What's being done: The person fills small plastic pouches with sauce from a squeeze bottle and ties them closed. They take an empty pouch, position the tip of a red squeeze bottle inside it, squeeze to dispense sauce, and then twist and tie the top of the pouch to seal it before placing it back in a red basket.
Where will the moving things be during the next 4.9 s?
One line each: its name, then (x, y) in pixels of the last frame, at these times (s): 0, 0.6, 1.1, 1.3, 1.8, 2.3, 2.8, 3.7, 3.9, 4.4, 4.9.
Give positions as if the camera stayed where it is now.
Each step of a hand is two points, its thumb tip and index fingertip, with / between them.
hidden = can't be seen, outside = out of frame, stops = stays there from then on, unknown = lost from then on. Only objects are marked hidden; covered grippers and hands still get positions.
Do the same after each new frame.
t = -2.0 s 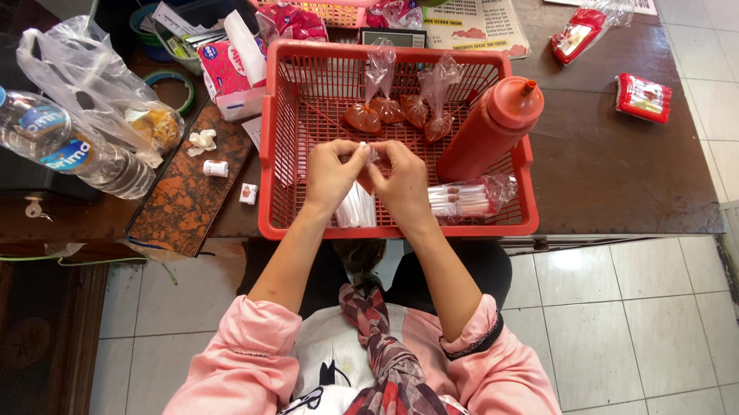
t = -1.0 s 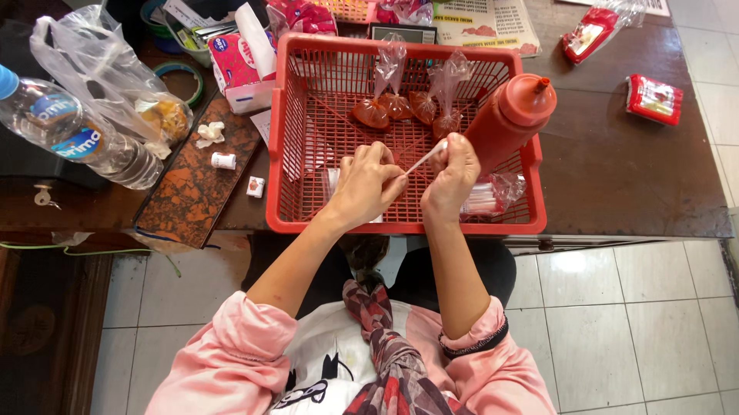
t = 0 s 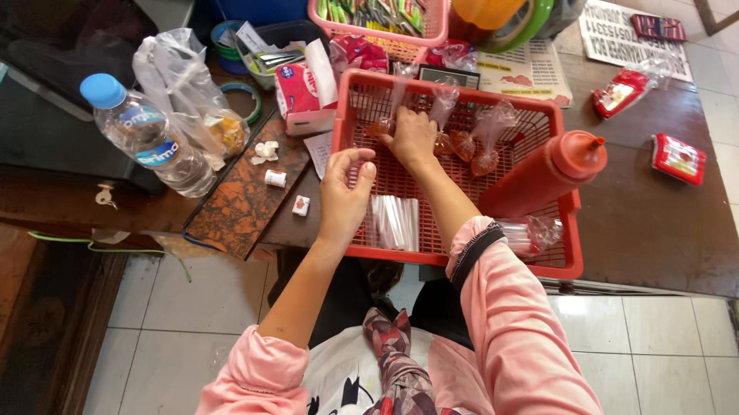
small clear plastic sauce pouch: hidden hidden (430, 194) (434, 187) (449, 190) (436, 184) (423, 206) (424, 190) (422, 192) (425, 192) (418, 189)
loose stack of empty clear pouches: (394, 221) (403, 229) (445, 234) stops
left hand: (371, 165)/(374, 154) (418, 168)/(420, 163) (407, 178)/(404, 168) (418, 164)/(418, 145) (415, 174)/(418, 171) (395, 172)/(391, 171) (396, 163)/(388, 170) (415, 177)/(411, 177) (420, 173)/(414, 179) (414, 198)/(405, 209) (387, 188)/(395, 181)
right hand: (383, 140)/(397, 120) (387, 208)/(396, 206) (445, 190)/(457, 170) (451, 179)/(449, 170) (476, 174)/(483, 173) (473, 180)/(484, 192) (511, 181)/(496, 170) (455, 191)/(443, 190) (443, 191)/(438, 185) (434, 191)/(447, 173) (433, 192)/(437, 179)

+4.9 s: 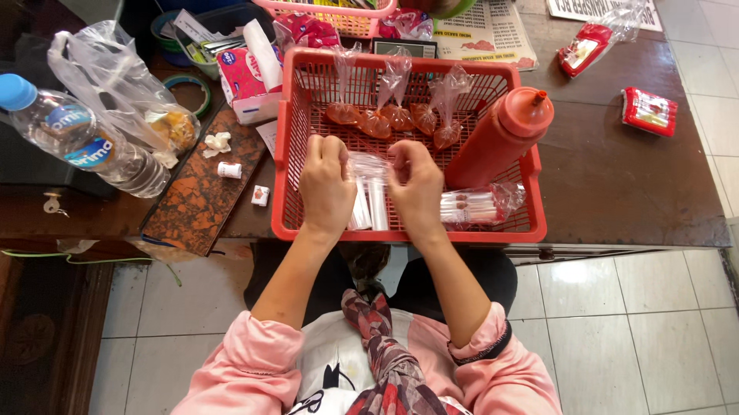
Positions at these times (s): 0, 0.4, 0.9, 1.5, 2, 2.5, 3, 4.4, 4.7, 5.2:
small clear plastic sauce pouch: (368, 167) (373, 176) (373, 150) (376, 172) (384, 185) (375, 174) (366, 171) (396, 180) (398, 180) (364, 166)
red squeeze bottle: (501, 137) (501, 137) (501, 137) (501, 137) (501, 137) (501, 137) (501, 137) (501, 137) (501, 142) (445, 136)
left hand: (338, 169)/(342, 161) (356, 168)/(356, 156) (349, 177)/(347, 151) (371, 184)/(359, 157) (363, 177)/(366, 150) (361, 171)/(339, 143) (355, 176)/(350, 160) (383, 169)/(383, 165) (379, 168)/(382, 164) (345, 158)/(347, 155)
right hand: (385, 169)/(385, 155) (394, 176)/(392, 157) (383, 179)/(395, 157) (401, 174)/(404, 161) (408, 173)/(398, 163) (400, 181)/(402, 165) (379, 179)/(369, 173) (451, 175)/(471, 171) (467, 162)/(542, 132) (439, 165)/(463, 101)

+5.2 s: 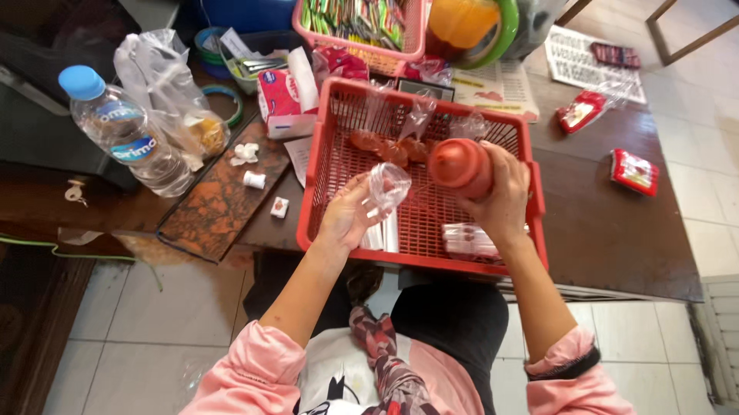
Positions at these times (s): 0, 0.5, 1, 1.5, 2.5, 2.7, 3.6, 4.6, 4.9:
small clear plastic sauce pouch: (387, 188) (389, 194) (384, 194) (386, 194) (388, 192) (399, 187) (435, 192) (434, 191) (442, 189)
red squeeze bottle: (464, 169) (498, 166) (500, 163) (493, 164) (516, 181) (532, 171) stops
left hand: (371, 178)/(372, 176) (377, 183)/(378, 180) (376, 185)/(376, 179) (378, 184)/(378, 179) (375, 182)/(376, 179) (389, 179)/(389, 175) (423, 181)/(432, 180) (438, 170)/(427, 152) (464, 181)/(458, 125)
right hand: (456, 194)/(487, 140) (469, 174)/(455, 151) (464, 169)/(447, 154) (464, 173)/(446, 154) (485, 198)/(543, 171) (502, 200)/(549, 188) (447, 191)/(444, 189) (457, 188)/(452, 165) (451, 172)/(451, 165)

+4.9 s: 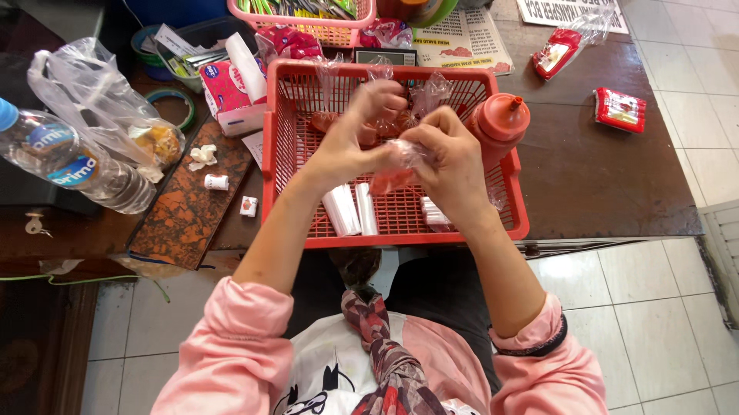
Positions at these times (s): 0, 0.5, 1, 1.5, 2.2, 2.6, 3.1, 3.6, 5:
small clear plastic sauce pouch: (396, 167) (382, 175) (389, 152) (361, 201) (352, 203) (357, 154) (371, 169) (359, 186) (335, 139)
left hand: (413, 156)/(401, 95) (402, 159)/(380, 207) (388, 162)/(383, 200) (360, 198)/(363, 208) (365, 218)/(365, 213) (354, 147)/(365, 143) (375, 173)/(374, 168) (360, 173)/(360, 164) (344, 142)/(342, 134)
right hand: (404, 147)/(402, 140) (400, 85)/(419, 128) (444, 106)/(460, 116) (372, 204)/(366, 181) (354, 172)/(377, 196) (356, 162)/(356, 164) (374, 172)/(372, 164) (360, 187)/(369, 193) (332, 183)/(334, 135)

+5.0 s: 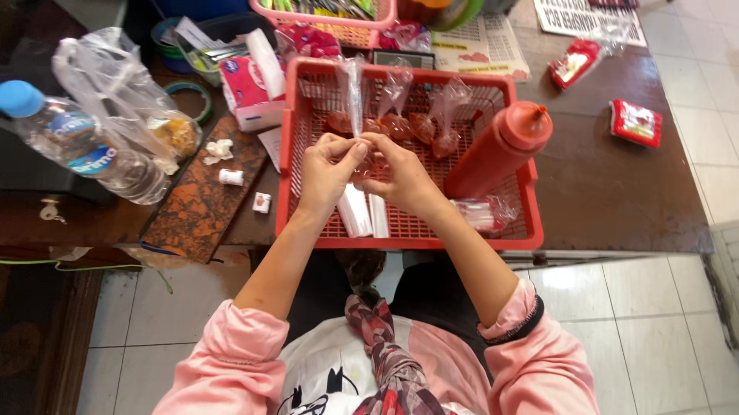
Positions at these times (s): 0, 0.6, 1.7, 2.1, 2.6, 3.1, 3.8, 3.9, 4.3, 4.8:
small clear plastic sauce pouch: (359, 144) (323, 110) (326, 120) stops
small clear empty plastic pouch: hidden hidden (386, 209) (406, 170) (421, 153) (409, 155) (391, 150) (385, 156) (358, 141) (379, 144)
loose stack of empty clear pouches: (363, 212) (363, 212) (363, 212) (369, 215) (370, 209) (379, 196) stops
left hand: (368, 147)/(366, 138) (309, 162)/(300, 140) (396, 190)/(393, 167) (392, 202)/(386, 196) (353, 235)/(350, 211) (386, 161)/(375, 144) (355, 122)/(361, 135) (342, 118)/(347, 128) (283, 113)/(292, 118) (318, 119)/(320, 115)
right hand: (353, 187)/(358, 140) (332, 126)/(342, 113) (378, 207)/(378, 192) (430, 148)/(432, 142) (459, 137)/(457, 118) (429, 150)/(438, 133) (430, 144)/(438, 146) (416, 153)/(429, 161) (421, 160)/(421, 149) (436, 146)/(437, 151)

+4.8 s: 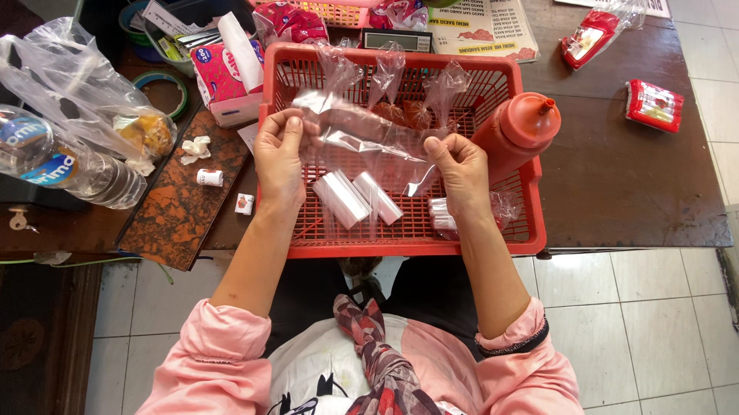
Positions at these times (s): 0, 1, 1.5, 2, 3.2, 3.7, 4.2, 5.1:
small clear empty plastic pouch: (364, 143) (367, 143) (385, 175) (382, 182) (375, 141) (378, 177) (379, 183) (374, 187)
left hand: (295, 116)/(297, 112) (299, 117)/(264, 98) (402, 171)/(384, 134) (376, 158)/(374, 164) (384, 175)/(383, 172) (349, 180)/(353, 167) (357, 172)/(356, 161) (356, 189)/(348, 162)
right hand: (427, 143)/(428, 148) (421, 144)/(423, 136) (394, 165)/(399, 163) (387, 170)/(393, 173) (388, 171)/(389, 161) (402, 175)/(409, 162) (407, 196)/(410, 170) (398, 190)/(401, 175)

